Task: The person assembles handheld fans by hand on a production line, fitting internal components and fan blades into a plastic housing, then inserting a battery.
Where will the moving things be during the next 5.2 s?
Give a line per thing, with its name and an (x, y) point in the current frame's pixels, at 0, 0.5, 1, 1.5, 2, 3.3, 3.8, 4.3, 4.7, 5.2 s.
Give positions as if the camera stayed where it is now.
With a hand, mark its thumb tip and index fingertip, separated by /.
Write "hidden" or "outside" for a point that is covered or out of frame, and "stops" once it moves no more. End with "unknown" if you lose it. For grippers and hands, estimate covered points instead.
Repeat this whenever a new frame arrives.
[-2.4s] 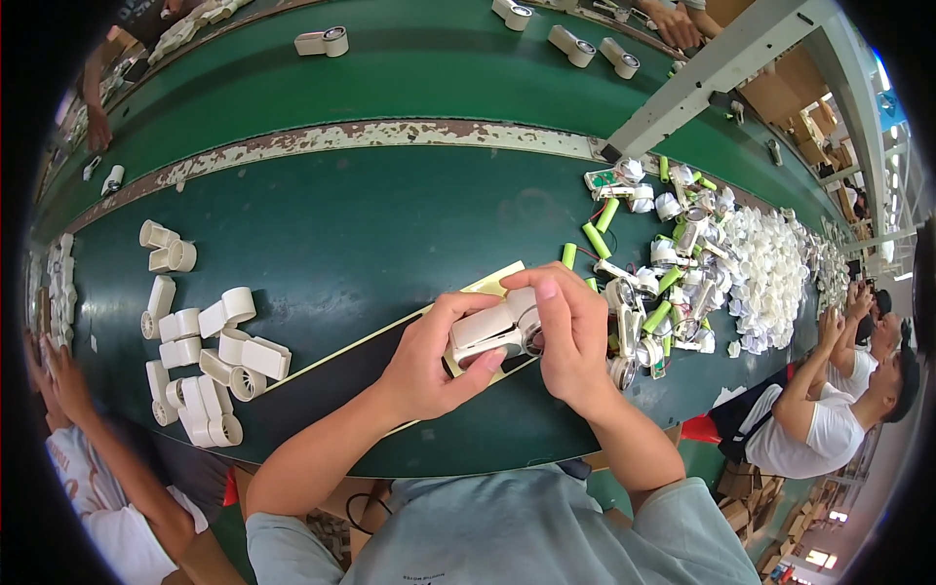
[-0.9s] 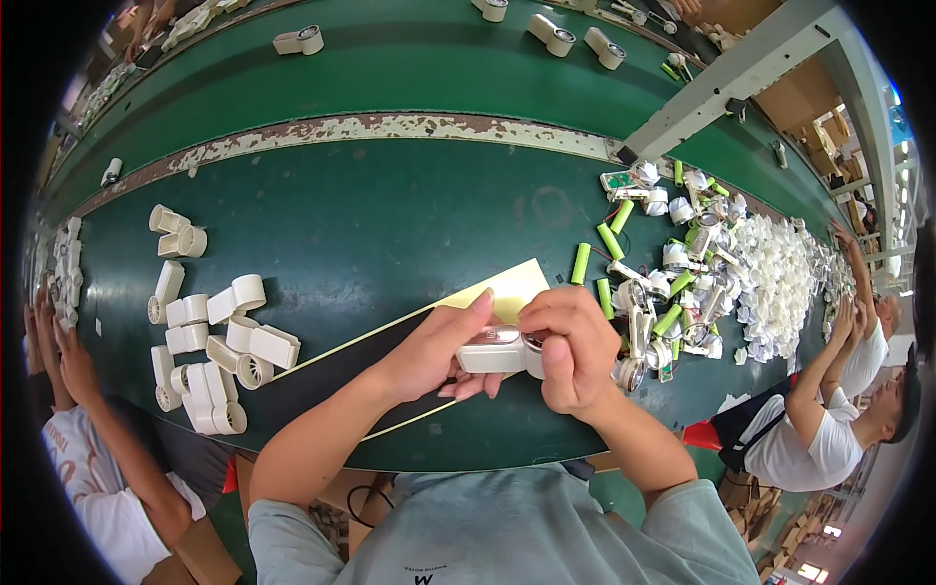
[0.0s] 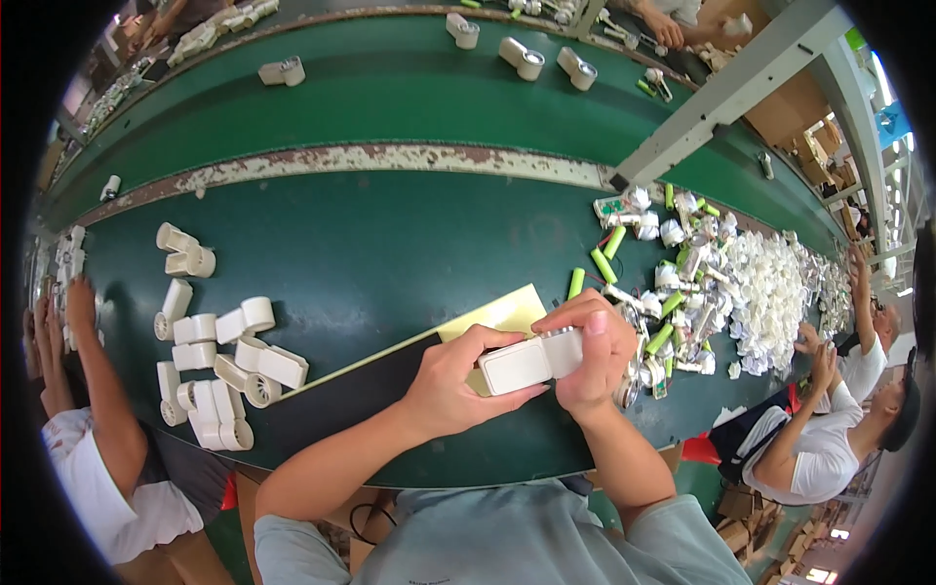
white handheld fan: (529, 361) (470, 240) (259, 123) stops
white plastic fan housing: (244, 320) (244, 320) (244, 320) (443, 307) (485, 306) (503, 314) (510, 330) (502, 310) (512, 318) (497, 303)
fan internals with green battery: hidden hidden hidden hidden (655, 260) (577, 323) (550, 298) (529, 277) (538, 284) (489, 256)
small black foam pad: hidden hidden hidden hidden hidden hidden hidden hidden (545, 404) (525, 378)
left hand: (538, 390)/(520, 340) (466, 289)/(435, 240) (264, 341)/(247, 302) (439, 295)/(450, 277) (485, 304)/(488, 265) (501, 329)/(513, 285) (508, 342)/(521, 295) (500, 316)/(515, 280) (509, 327)/(516, 291) (489, 307)/(504, 279)
right hand: (599, 313)/(551, 327) (502, 236)/(499, 211) (593, 268)/(603, 230) (639, 243)/(633, 204) (653, 276)/(659, 253) (577, 349)/(597, 308) (575, 327)/(559, 302) (521, 413)/(495, 390) (541, 419)/(534, 406) (514, 377)/(498, 355)

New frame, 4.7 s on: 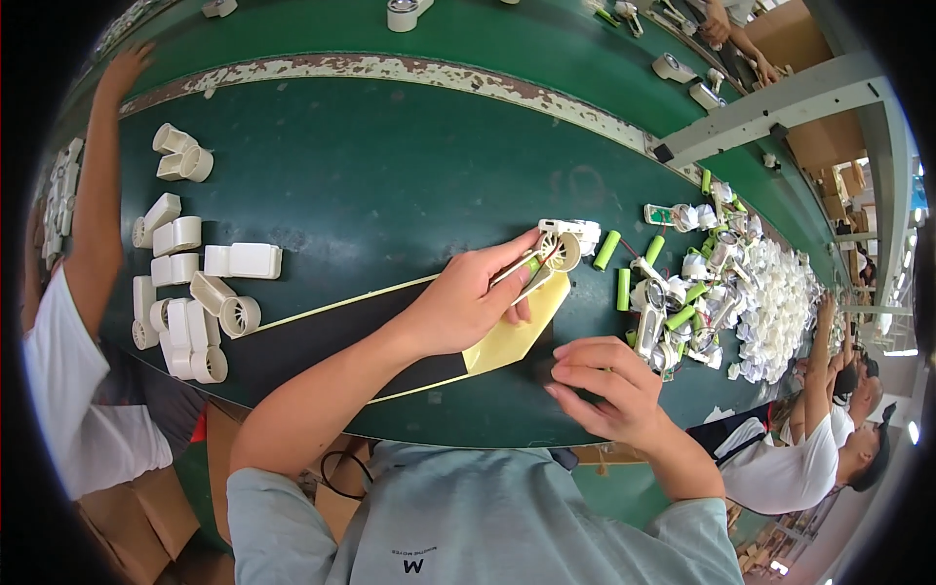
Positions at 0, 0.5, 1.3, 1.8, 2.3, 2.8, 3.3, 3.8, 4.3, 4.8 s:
white plastic fan housing: (540, 265) (528, 245) (524, 262) (515, 265) (532, 266) (539, 274) (554, 329) (544, 287) (534, 292) (523, 273)
fan internals with green battery: (570, 234) (524, 194) (528, 198) (528, 202) (539, 207) (551, 222) (562, 279) (608, 249) (544, 260) (528, 255)
small black foam pad: (563, 366) (548, 333) (518, 273) (508, 275) (509, 276) (537, 274) (529, 280) (521, 287) hidden hidden
left hand: (533, 275)/(543, 238) (517, 248)/(534, 222) (501, 280)/(547, 250) (503, 282)/(542, 276) (506, 275)/(550, 259) (519, 277)/(543, 257) (528, 329)/(547, 302) (541, 314)/(542, 279) (549, 305)/(537, 270) (539, 280)/(522, 238)
right hand: (554, 382)/(553, 366) (529, 331)/(518, 303) (552, 290)/(545, 265) (550, 301)/(529, 271) (553, 300)/(524, 285) (585, 285)/(584, 251) (594, 275)/(551, 245) (623, 261)/(629, 228) (569, 279)/(569, 242) (548, 281)/(558, 241)

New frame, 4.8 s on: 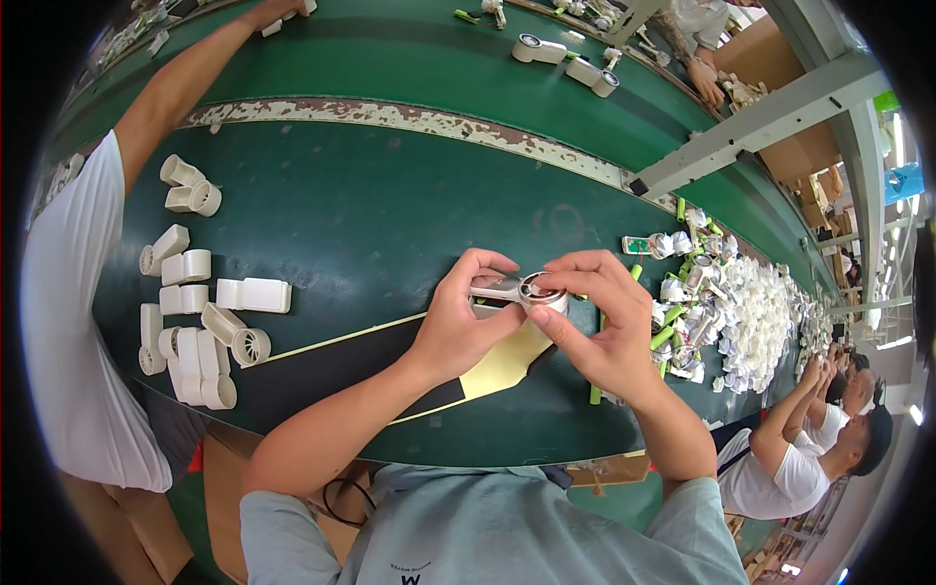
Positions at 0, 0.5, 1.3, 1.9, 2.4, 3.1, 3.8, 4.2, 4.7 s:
white plastic fan housing: (515, 306) (526, 319) (521, 323) (526, 350) (529, 337) (534, 321) (540, 361) (534, 335) (558, 151)
fan internals with green battery: (519, 290) (531, 295) (533, 342) hidden hidden (575, 294) (569, 305) (565, 311) hidden
left hand: (529, 312)/(512, 274) (535, 327)/(526, 297) (535, 357)/(544, 315) (545, 378)/(538, 330) (545, 363)/(538, 323) (541, 357)/(535, 299) (539, 380)/(553, 334) (540, 360)/(543, 309) (497, 276)/(488, 220)
right hand: (538, 312)/(546, 277) (570, 303)/(568, 280) (563, 295)/(547, 298) (603, 299)/(557, 316) (601, 288)/(558, 310) (590, 297)/(572, 285) (610, 328)/(570, 325) (578, 322)/(564, 304) (569, 184)/(594, 150)

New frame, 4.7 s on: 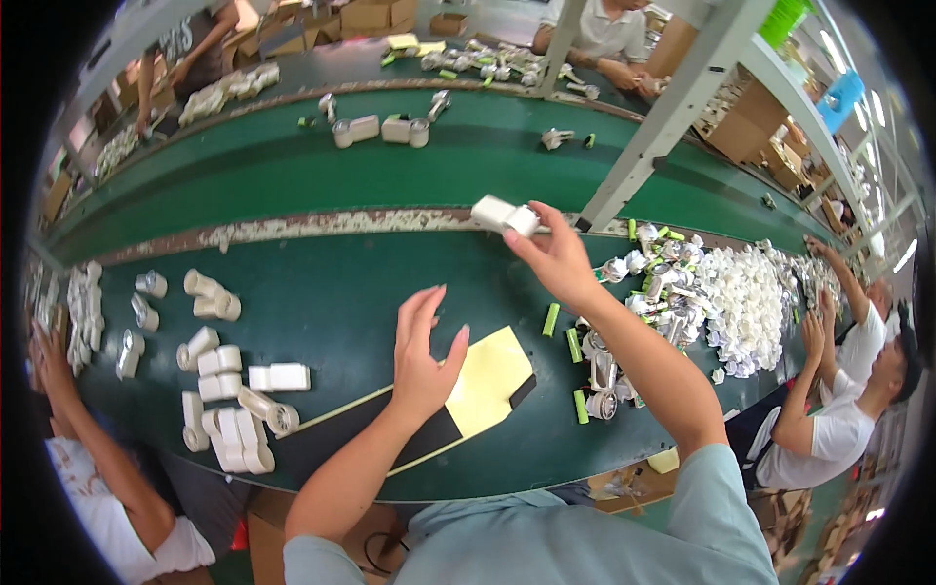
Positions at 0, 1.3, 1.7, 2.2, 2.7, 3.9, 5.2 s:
white plastic fan housing: (505, 216) (450, 161) stops
white plastic fan housing: (279, 377) (463, 352) (409, 329) (491, 345) (502, 371) (503, 361) (495, 366)
fan internals with green battery: (556, 139) (556, 139) (541, 142) (514, 325) (567, 335) (558, 340) (498, 349)
left hand: (467, 332)/(449, 290) (473, 378)/(459, 332) (427, 351)/(422, 294) (464, 314)/(516, 344) (492, 349)/(521, 334) (506, 377)/(510, 329) (515, 367)/(501, 344)
right hand: (510, 243)/(529, 208) (530, 155)/(530, 127) (535, 144)/(543, 133) (535, 343)/(524, 276) (586, 350)/(596, 299) (575, 355)/(588, 304) (513, 349)/(514, 318)

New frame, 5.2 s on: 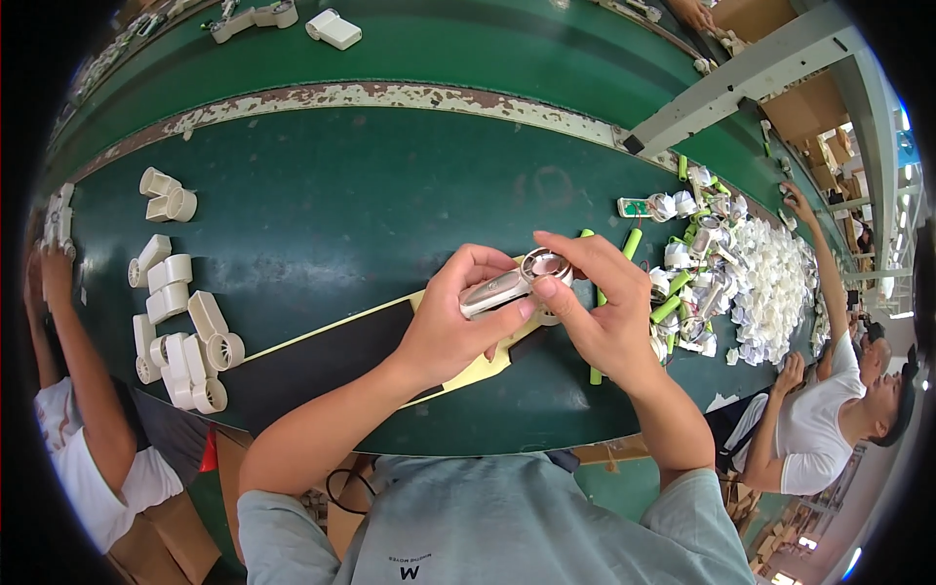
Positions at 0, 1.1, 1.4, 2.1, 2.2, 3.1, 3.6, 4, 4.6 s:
white plastic fan housing: (507, 304) (524, 300) (524, 293) (547, 319) (548, 323) (535, 321) (553, 347) (527, 273) (391, 35)
fan internals with green battery: (516, 284) (526, 277) (525, 280) hidden hidden (537, 288) (564, 314) hidden hidden
white plastic fan housing: (174, 370) (174, 370) (174, 370) (174, 370) (174, 370) (174, 370) (174, 370) (174, 370) (191, 319)
white plastic fan housing: (203, 374) (203, 374) (203, 374) (203, 374) (203, 374) (203, 374) (203, 374) (203, 374) (238, 348)
left hand: (532, 307)/(516, 271) (522, 308)/(515, 264) (513, 301)/(511, 260) (541, 356)/(535, 302) (540, 357)/(534, 306) (492, 262)/(521, 334) (540, 365)/(541, 310) (522, 295)/(508, 253) (221, 307)/(148, 271)
right hand: (535, 284)/(543, 242) (556, 300)/(552, 268) (556, 302)/(551, 266) (575, 269)/(555, 285) (578, 267)/(554, 288) (581, 302)/(558, 268) (600, 295)/(566, 305) (544, 257)/(538, 232) (629, 277)/(634, 216)

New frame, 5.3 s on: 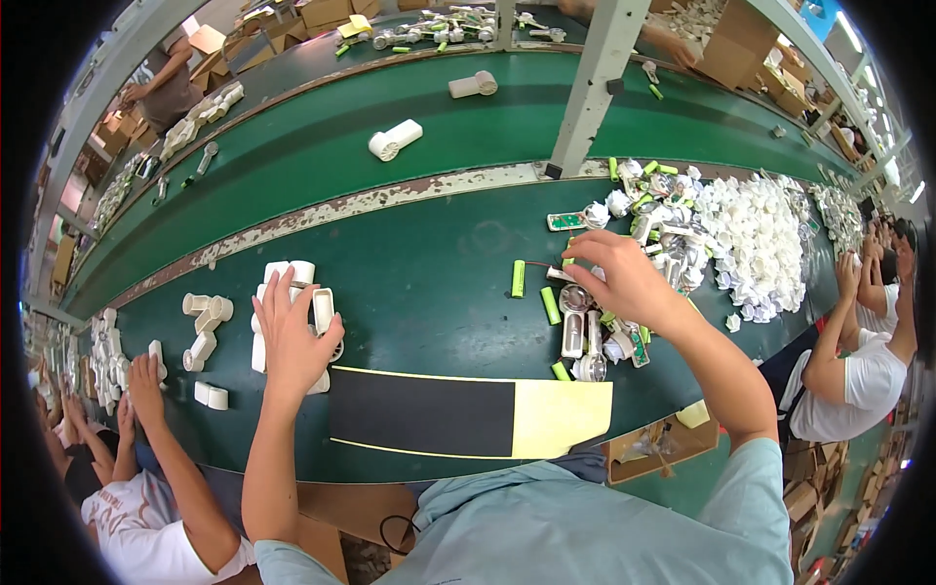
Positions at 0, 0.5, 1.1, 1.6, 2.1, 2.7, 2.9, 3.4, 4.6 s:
white plastic fan housing: (325, 319) (439, 297) (447, 335) (477, 330) (491, 347) (493, 343) (441, 311) (447, 313) (452, 311)
fan internals with green battery: (585, 275) (565, 302) (480, 302) (512, 290) (502, 296) (481, 303) (434, 276) stops
yellow sheet of black foam pads: (468, 415) (468, 415) (468, 415) (468, 415) (468, 415) (470, 418) (453, 385) stops
small black foam pad: (589, 442) (589, 442) hidden hidden hidden hidden (582, 383) hidden (645, 347)
white plastic fan housing: (316, 377) (302, 356) stops
left hand: (335, 321)/(313, 293) (431, 308)/(418, 258) (430, 298)/(469, 319) (460, 329)/(488, 345) (479, 353)/(503, 350) (484, 359)/(493, 337) (440, 330)/(443, 303) (442, 328)/(446, 300) (446, 328)/(450, 296)
right hand: (575, 271)/(574, 257) (581, 309)/(568, 279) (484, 312)/(475, 292) (517, 296)/(509, 271) (507, 301)/(504, 264) (530, 410)/(533, 382) (527, 407)/(515, 386) (586, 400)/(561, 381) (642, 353)/(641, 336)

